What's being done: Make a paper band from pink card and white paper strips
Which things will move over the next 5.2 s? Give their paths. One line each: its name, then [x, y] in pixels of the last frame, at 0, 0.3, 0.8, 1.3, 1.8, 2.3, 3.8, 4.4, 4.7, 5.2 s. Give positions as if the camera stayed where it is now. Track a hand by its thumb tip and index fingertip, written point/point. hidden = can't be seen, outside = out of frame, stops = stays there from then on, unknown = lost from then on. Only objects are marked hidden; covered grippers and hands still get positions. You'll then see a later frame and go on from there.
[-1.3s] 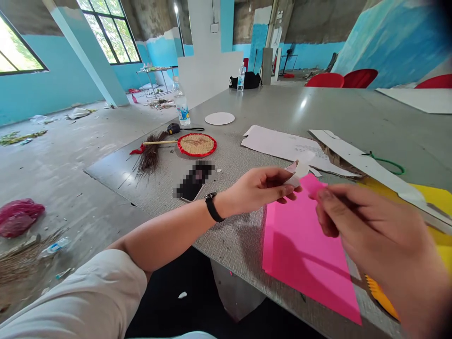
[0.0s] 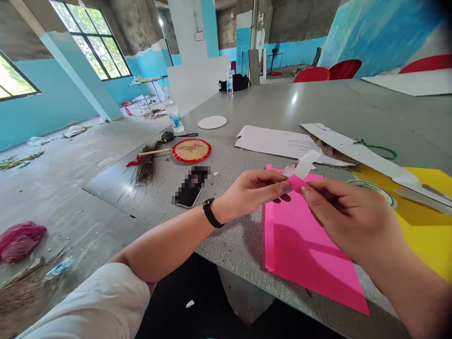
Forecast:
white paper ring: [301, 168] [293, 180] [293, 180] [294, 170] [283, 161] [299, 173] [299, 174] [300, 175] [295, 186] [301, 190]
long pink card strip: [299, 185] [291, 190] [296, 193] [299, 189] [297, 188] [297, 187] [297, 187] [301, 193] [302, 196] [301, 201]
left hand: [303, 189]/[295, 192] [294, 186]/[286, 194] [293, 179]/[282, 188] [295, 184]/[292, 184] [290, 190]/[293, 184] [294, 194]/[301, 178] [299, 202]/[297, 181] [299, 198]/[290, 187] [298, 187]/[289, 190] [303, 192]/[297, 197]
right hand: [301, 189]/[299, 195] [292, 194]/[293, 210] [292, 197]/[294, 205] [296, 193]/[295, 202] [299, 191]/[302, 204] [296, 190]/[300, 198] [297, 192]/[300, 199] [294, 194]/[298, 206] [289, 195]/[299, 207] [303, 191]/[300, 197]

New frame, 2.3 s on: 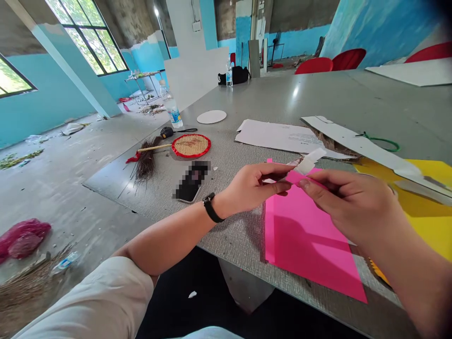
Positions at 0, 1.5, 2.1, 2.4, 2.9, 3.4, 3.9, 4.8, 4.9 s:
white paper ring: [300, 166] [300, 166] [300, 167] [296, 178] [302, 182] [302, 174] [292, 169] [293, 172] [292, 174]
long pink card strip: [298, 179] [298, 179] [302, 185] [303, 187] [302, 193] [313, 179] [279, 167] [273, 162] [272, 162]
left hand: [294, 187]/[301, 171] [299, 194]/[298, 174] [300, 190]/[291, 179] [299, 179]/[290, 183] [304, 184]/[298, 189] [297, 180]/[277, 172] [298, 176]/[270, 175] [291, 178]/[285, 179] [295, 178]/[287, 180]
right hand: [297, 183]/[301, 190] [298, 185]/[300, 192] [295, 186]/[298, 199] [290, 188]/[300, 200] [304, 183]/[300, 190] [297, 180]/[304, 174] [284, 181]/[290, 190] [293, 179]/[296, 186] [290, 178]/[296, 187]

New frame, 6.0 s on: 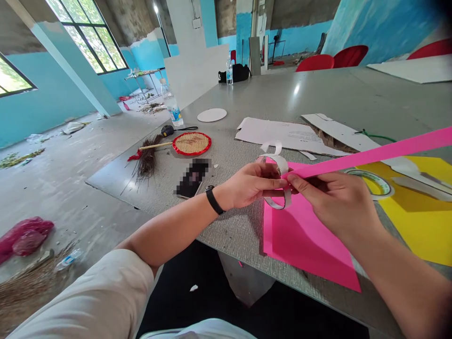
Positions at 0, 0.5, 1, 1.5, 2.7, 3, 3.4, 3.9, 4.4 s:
white paper ring: [275, 179] [283, 176] [282, 176] [289, 166] [292, 166] [289, 166] [287, 159] [275, 161] [273, 161]
long pink card strip: [367, 156] [366, 162] [353, 163] [369, 169] [281, 164] [277, 161] [272, 157] [276, 161] [275, 160]
left hand: [294, 184]/[285, 178] [296, 182]/[289, 178] [299, 180]/[280, 182] [297, 172]/[284, 177] [290, 169]/[271, 167] [290, 170]/[276, 172] [296, 175]/[281, 173] [283, 186]/[285, 175] [282, 188]/[286, 178]

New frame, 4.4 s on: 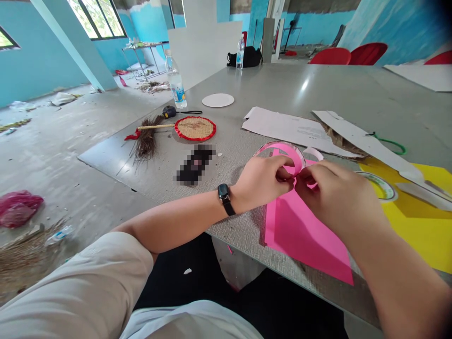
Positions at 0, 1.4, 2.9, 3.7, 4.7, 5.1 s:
white paper ring: [284, 153] [296, 169] [290, 154] [291, 145] [302, 167] [300, 166]
long pink card strip: [286, 153] [294, 165] [292, 152] [360, 139] [404, 180] [406, 179]
left hand: [289, 182]/[295, 173] [288, 188]/[294, 182] [297, 179]/[292, 176] [285, 169]/[292, 169] [316, 171]/[307, 166] [313, 172]/[306, 166]
right hand: [303, 178]/[306, 186] [313, 182]/[311, 182] [311, 167]/[312, 167] [293, 164]/[300, 169] [311, 158]/[309, 168] [307, 161]/[308, 168]

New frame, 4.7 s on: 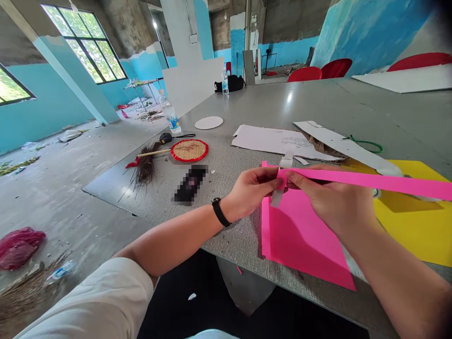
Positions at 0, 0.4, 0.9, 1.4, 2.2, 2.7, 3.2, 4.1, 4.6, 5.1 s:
white paper ring: [282, 177] [282, 177] [278, 178] [279, 174] [277, 185] [277, 175] [277, 181] [279, 178] stops
long pink card strip: [364, 181] [365, 180] [361, 174] [358, 180] [274, 186] [270, 174] [251, 152] [343, 161] [342, 183] [326, 162]
left hand: [292, 181]/[288, 175] [291, 181]/[286, 176] [286, 173]/[275, 178] [282, 169]/[277, 180] [288, 174]/[273, 184] [284, 173]/[270, 179] [280, 173]/[278, 174] [284, 175]/[274, 178] [284, 173]/[279, 171] [286, 171]/[278, 176]
right hand: [287, 169]/[290, 177] [285, 172]/[290, 177] [286, 172]/[285, 173] [285, 171]/[286, 173] [277, 178]/[281, 182] [277, 175]/[276, 180] unknown

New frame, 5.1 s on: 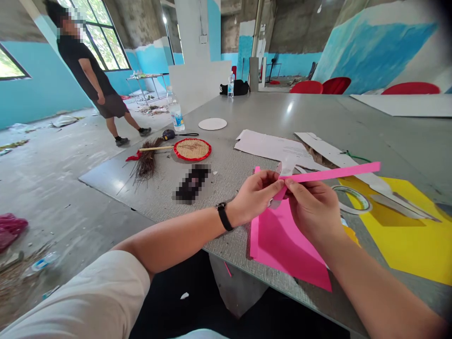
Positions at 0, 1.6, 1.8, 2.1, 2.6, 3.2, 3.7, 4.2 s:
white paper ring: [282, 182] [285, 185] [269, 175] [276, 182] [280, 181] stops
long pink card strip: [328, 174] [337, 203] [319, 173] [318, 172] [300, 176] [281, 192] stops
left hand: [292, 179]/[281, 183] [297, 192]/[273, 192] [287, 176]/[266, 181] [289, 183]/[270, 185] [292, 185]/[274, 184] [293, 189]/[282, 182] [296, 188]/[274, 178] [293, 182]/[282, 184]

